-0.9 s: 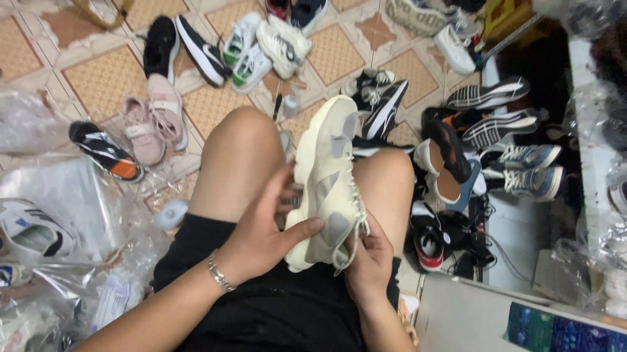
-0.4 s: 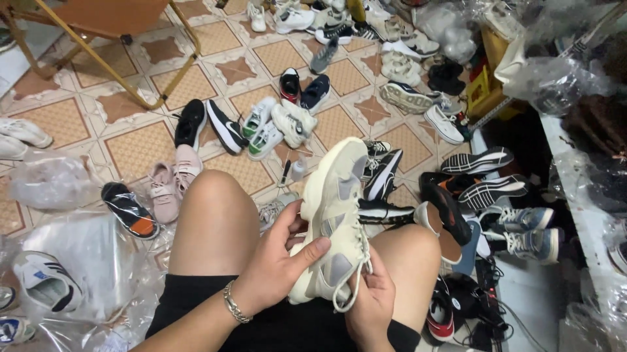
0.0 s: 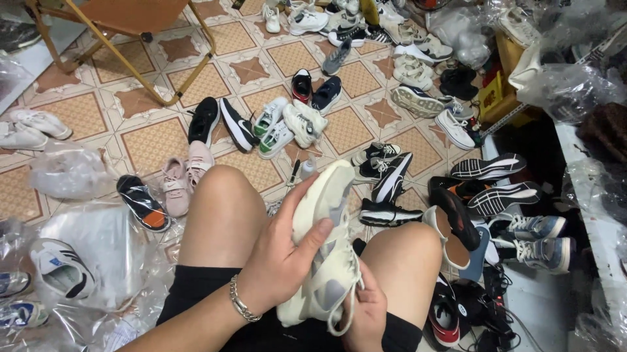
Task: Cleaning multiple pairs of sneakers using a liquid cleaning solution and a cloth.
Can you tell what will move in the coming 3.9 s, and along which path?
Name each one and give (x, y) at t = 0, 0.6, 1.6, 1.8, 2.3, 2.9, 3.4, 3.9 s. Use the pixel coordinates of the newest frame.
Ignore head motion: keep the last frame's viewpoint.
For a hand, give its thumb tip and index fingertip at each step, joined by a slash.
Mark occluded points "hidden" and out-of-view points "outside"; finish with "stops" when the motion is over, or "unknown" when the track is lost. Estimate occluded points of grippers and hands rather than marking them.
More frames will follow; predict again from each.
cream and grey sneaker: (321, 246) (318, 261) (415, 244) (411, 243) (399, 255) (351, 275) (382, 274) (374, 257)
cream and grey sneaker: hidden hidden (297, 270) (306, 263) (339, 237) (304, 259) (320, 257) (319, 250)
left hand: (326, 228)/(313, 181) (295, 227)/(305, 206) (285, 259)/(289, 255) (297, 262)/(303, 252) (308, 276)/(313, 212) (294, 287)/(281, 235) (293, 316)/(293, 244) (302, 309)/(301, 241)
right hand: (341, 287)/(347, 256) (332, 308)/(359, 255) (420, 265)/(436, 249) (416, 264)/(433, 248) (394, 294)/(423, 262) (357, 310)/(375, 275) (360, 323)/(405, 287) (361, 309)/(396, 272)

